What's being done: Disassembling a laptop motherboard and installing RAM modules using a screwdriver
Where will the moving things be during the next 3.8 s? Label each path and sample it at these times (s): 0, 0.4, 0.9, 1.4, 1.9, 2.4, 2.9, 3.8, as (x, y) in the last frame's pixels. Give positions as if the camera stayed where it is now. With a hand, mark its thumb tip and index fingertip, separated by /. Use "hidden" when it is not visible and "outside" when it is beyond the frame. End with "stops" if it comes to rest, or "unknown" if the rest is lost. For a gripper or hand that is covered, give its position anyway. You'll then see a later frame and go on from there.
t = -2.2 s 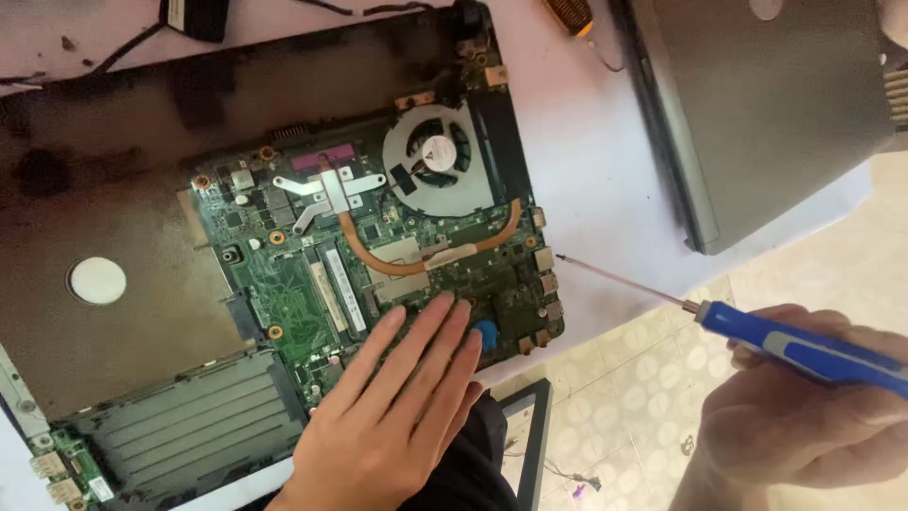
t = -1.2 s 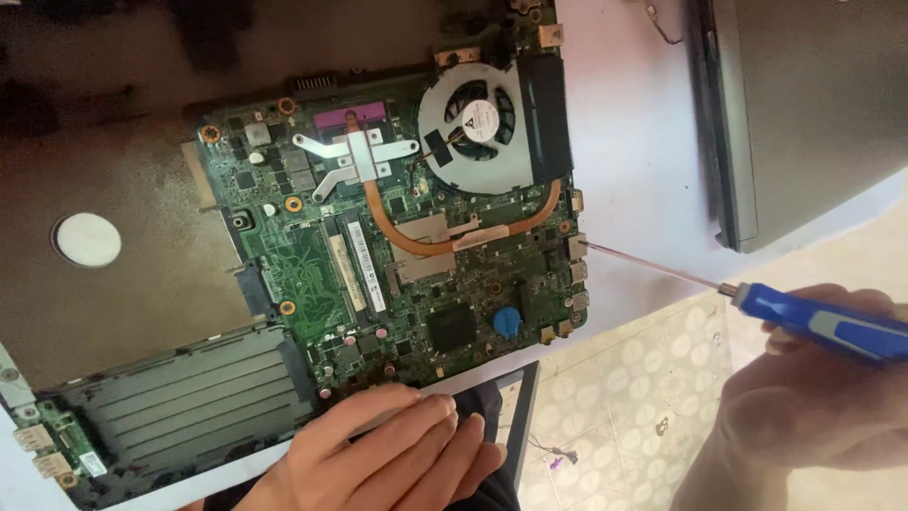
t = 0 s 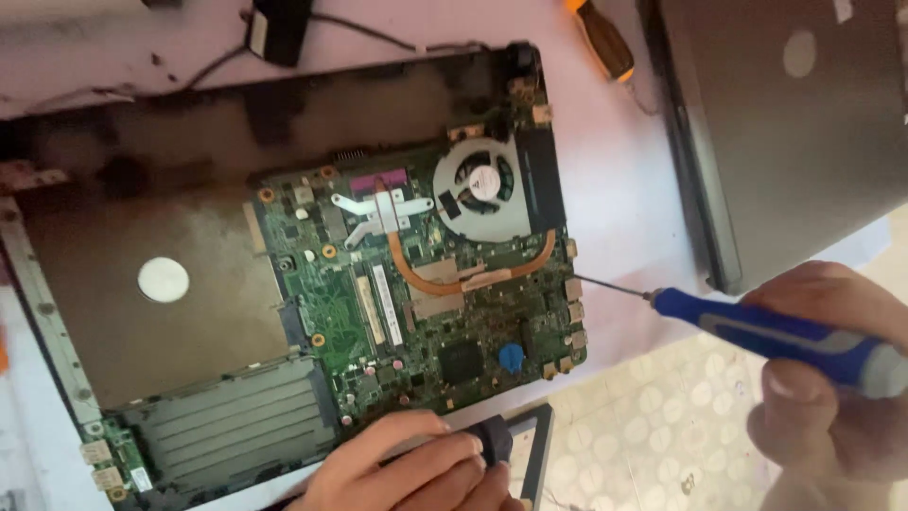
blue and grey screwdriver: (702, 314) (693, 313) (707, 307) (688, 254) (698, 304) (709, 303) (713, 289) (700, 283)
left hand: (491, 497)/(505, 458) (685, 390)/(664, 273) (728, 342)/(760, 299) (714, 319)/(713, 292) (703, 361)/(712, 338) (700, 380)/(696, 329) (717, 369)/(713, 330) (631, 308)/(615, 294)
right hand: (784, 360)/(779, 301) (712, 304)/(808, 356) (767, 352)/(736, 295) (733, 322)/(755, 178) (786, 281)/(807, 304) (797, 302)/(819, 271) (787, 280)/(784, 278) (812, 318)/(813, 249)

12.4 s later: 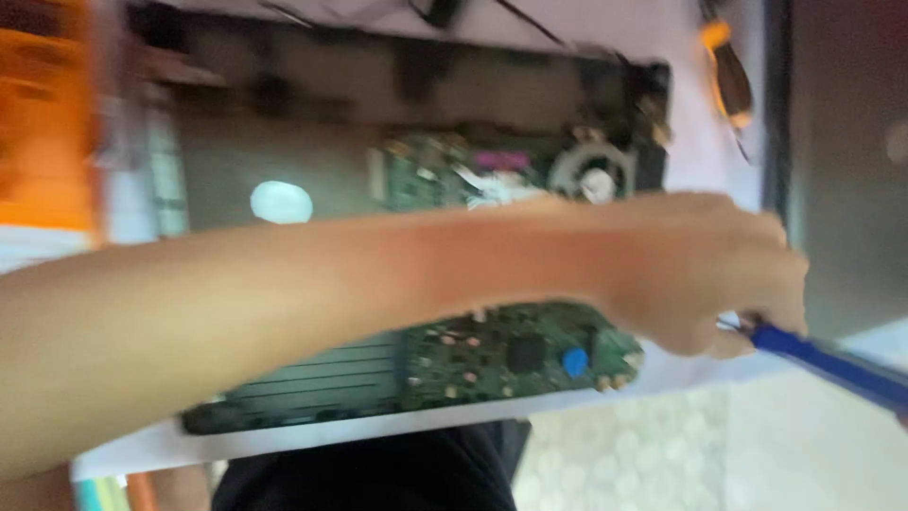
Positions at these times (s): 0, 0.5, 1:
blue and grey screwdriver: (787, 345) (602, 323) (468, 308)
left hand: (741, 349)/(752, 326) outside outside

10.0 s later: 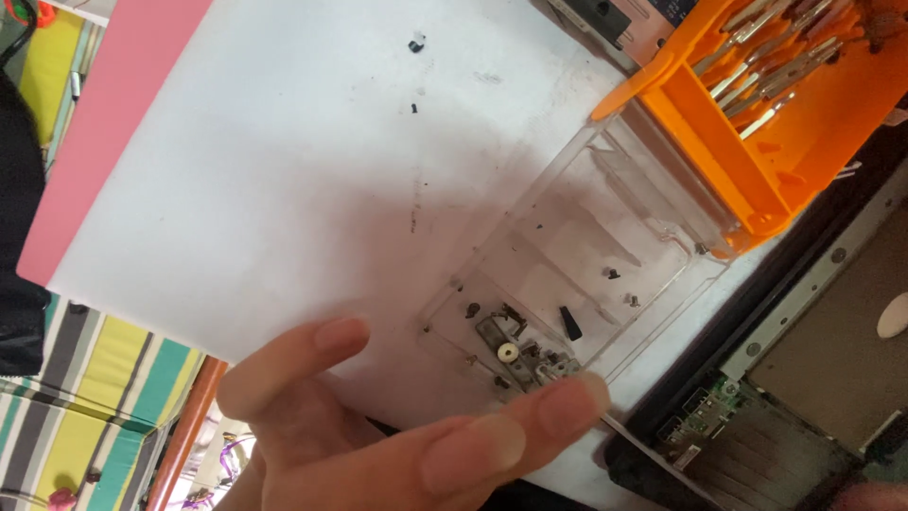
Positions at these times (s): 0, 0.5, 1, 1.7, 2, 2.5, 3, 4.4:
left hand: outside/(516, 465) (477, 488)/(549, 456) outside/(616, 495) unknown

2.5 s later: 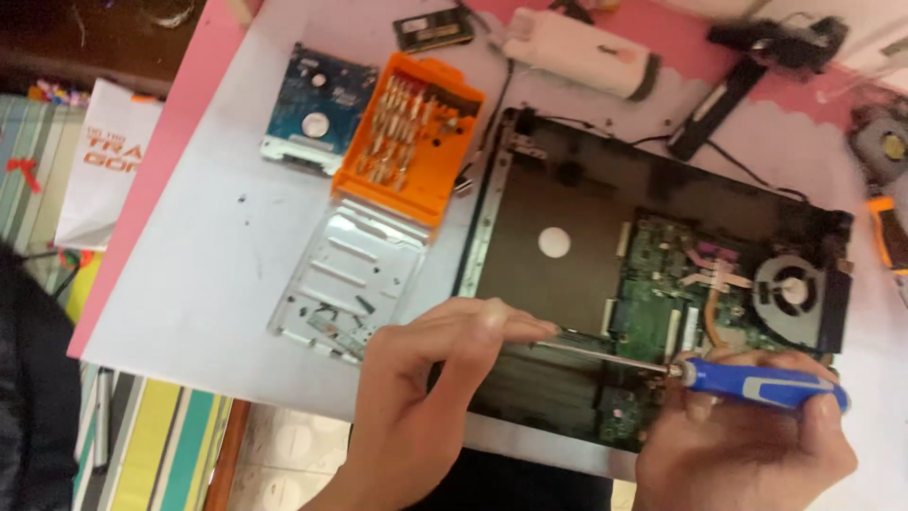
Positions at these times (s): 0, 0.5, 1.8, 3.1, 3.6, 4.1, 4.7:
blue and grey screwdriver: (709, 376) (827, 425) (776, 492) hidden (705, 484) (763, 492) (721, 471)
left hand: (492, 308)/(552, 340) (688, 358)/(699, 369) (733, 311)/(786, 306) (731, 313)/(778, 322) (753, 337)/(806, 337) (816, 348)/(861, 358) (776, 327)/(824, 342)
right hand: (815, 398)/(770, 378) outside (730, 475)/(725, 505) unknown

